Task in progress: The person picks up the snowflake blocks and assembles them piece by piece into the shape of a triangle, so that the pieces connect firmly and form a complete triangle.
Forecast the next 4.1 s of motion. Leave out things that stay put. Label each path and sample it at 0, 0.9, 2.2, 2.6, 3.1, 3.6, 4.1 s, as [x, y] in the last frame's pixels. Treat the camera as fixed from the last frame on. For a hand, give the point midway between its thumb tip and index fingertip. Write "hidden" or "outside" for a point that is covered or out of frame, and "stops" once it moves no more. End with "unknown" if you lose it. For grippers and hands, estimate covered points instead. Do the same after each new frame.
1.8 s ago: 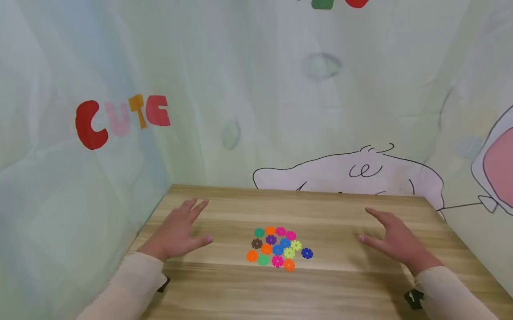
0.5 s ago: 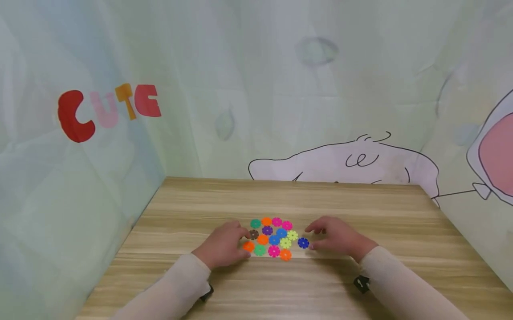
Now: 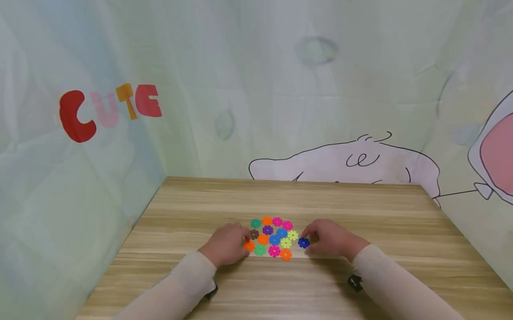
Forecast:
orange snowflake block: [249, 246] [249, 246] [266, 229] [272, 232] stops
dark blue snowflake block: [304, 243] [305, 244] [291, 229] [287, 231] stops
left hand: [240, 246] [238, 246] [255, 227] [261, 229] [262, 233] [264, 237] [263, 231]
right hand: [293, 244] [294, 244] [280, 228] [276, 230] stops

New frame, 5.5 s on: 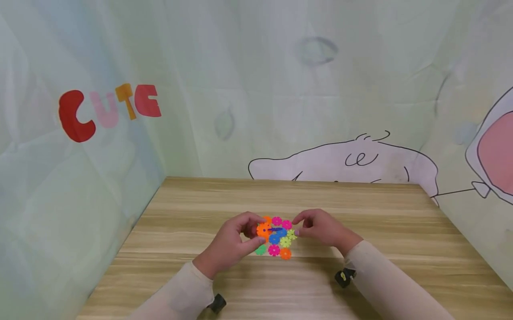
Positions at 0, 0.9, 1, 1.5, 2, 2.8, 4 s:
yellow snowflake block: [292, 235] [293, 235] [293, 236] [297, 237] [295, 229] [286, 229] [281, 226]
right hand: [284, 227] [284, 236] [283, 236] [286, 238] [281, 229] [274, 228] [277, 234]

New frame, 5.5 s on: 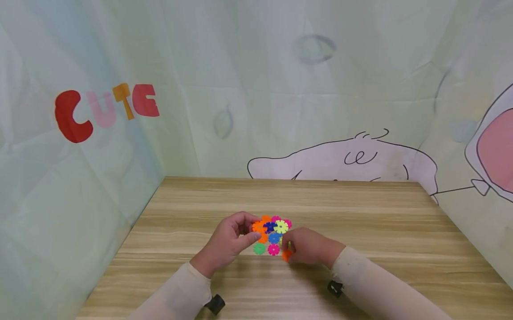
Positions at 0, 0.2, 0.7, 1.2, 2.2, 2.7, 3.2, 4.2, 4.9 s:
orange snowflake block: [258, 228] [258, 227] [257, 227] [256, 226] [257, 226] [250, 229] [247, 232] stops
dark blue snowflake block: [270, 227] [269, 227] [268, 228] [267, 226] [268, 226] [262, 226] [258, 228] stops
yellow snowflake block: [281, 227] [281, 227] [279, 226] [279, 224] [279, 225] [272, 228] [269, 229] stops
orange snowflake block: [287, 255] [289, 257] [291, 249] [294, 225] [290, 223] [283, 225] [279, 228] stops
right hand: [278, 254] [279, 257] [278, 249] [281, 224] [276, 222] [269, 225] [267, 225] [279, 216] [276, 221]

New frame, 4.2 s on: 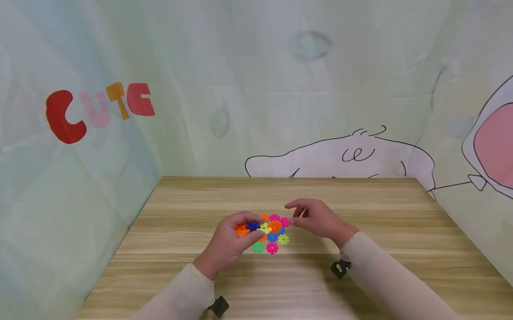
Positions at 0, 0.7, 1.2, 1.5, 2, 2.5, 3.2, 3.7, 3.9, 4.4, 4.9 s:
orange snowflake block: [242, 230] [241, 231] [241, 231] [241, 230] [240, 229] [240, 229] [239, 228] [240, 229] [239, 229] [240, 228] [238, 213]
dark blue snowflake block: [253, 227] [252, 227] [253, 227] [253, 227] [251, 226] [250, 225] [250, 223] [249, 226] [249, 226] [250, 225] [249, 214]
yellow snowflake block: [265, 228] [264, 229] [265, 229] [265, 229] [264, 227] [262, 226] [261, 225] [261, 227] [260, 227] [261, 225] [261, 217]
left hand: [256, 226] [255, 226] [254, 226] [254, 226] [253, 225] [253, 224] [252, 223] [254, 224] [253, 224] [253, 221] [240, 206]
right hand: [277, 215] [274, 220] [275, 224] [278, 224] [274, 218] [273, 221] [273, 222] [270, 222] stops

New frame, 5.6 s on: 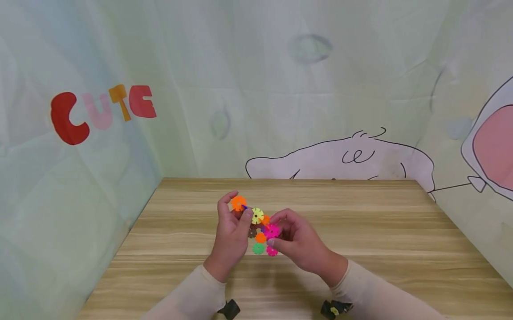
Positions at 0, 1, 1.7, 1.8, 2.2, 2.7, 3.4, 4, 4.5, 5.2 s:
orange snowflake block: [238, 203] [243, 200] [250, 205] [251, 206] [253, 208] [256, 211] [256, 211] [257, 210] [254, 211] [253, 212]
yellow snowflake block: [256, 215] [252, 223] [252, 228] [252, 229] [252, 231] hidden hidden hidden hidden hidden
orange snowflake block: [265, 221] [249, 235] hidden hidden hidden hidden hidden hidden hidden hidden
pink snowflake block: [272, 232] [250, 245] [247, 249] [247, 249] [247, 252] stops
yellow snowflake block: [285, 243] [285, 243] [285, 243] [285, 243] [285, 243] [283, 242] [282, 242] [284, 242] [282, 234] [273, 217]
left hand: [236, 199] [238, 198] [242, 203] [243, 204] [246, 206] [248, 209] stops
right hand: [259, 230] [267, 221] [276, 218] [276, 219] [274, 230] [277, 242] [278, 242] [279, 242] [270, 234] [264, 218]

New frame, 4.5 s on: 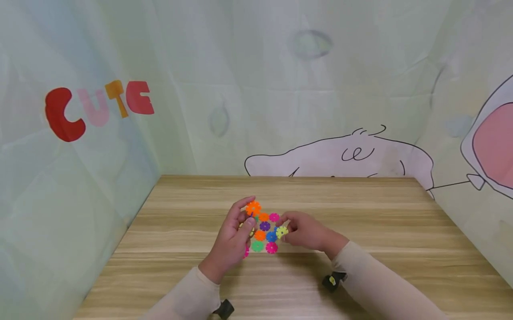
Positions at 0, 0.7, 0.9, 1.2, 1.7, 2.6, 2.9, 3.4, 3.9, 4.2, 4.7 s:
orange snowflake block: [253, 209] [252, 210] [251, 210] [253, 211] [258, 216] [259, 217] [259, 218] [260, 219] [251, 212] stops
yellow snowflake block: [282, 232] [274, 216] [275, 213] [276, 215] [273, 218] [271, 221] [271, 221] [271, 223] [261, 214] stops
left hand: [246, 206] [245, 209] [243, 209] [245, 210] [249, 216] [250, 217] [250, 217] [252, 219] [243, 211] stops
right hand: [270, 232] [263, 216] [264, 215] [265, 216] [263, 218] [259, 222] [260, 223] [260, 224] [263, 216] [261, 234] [261, 246]

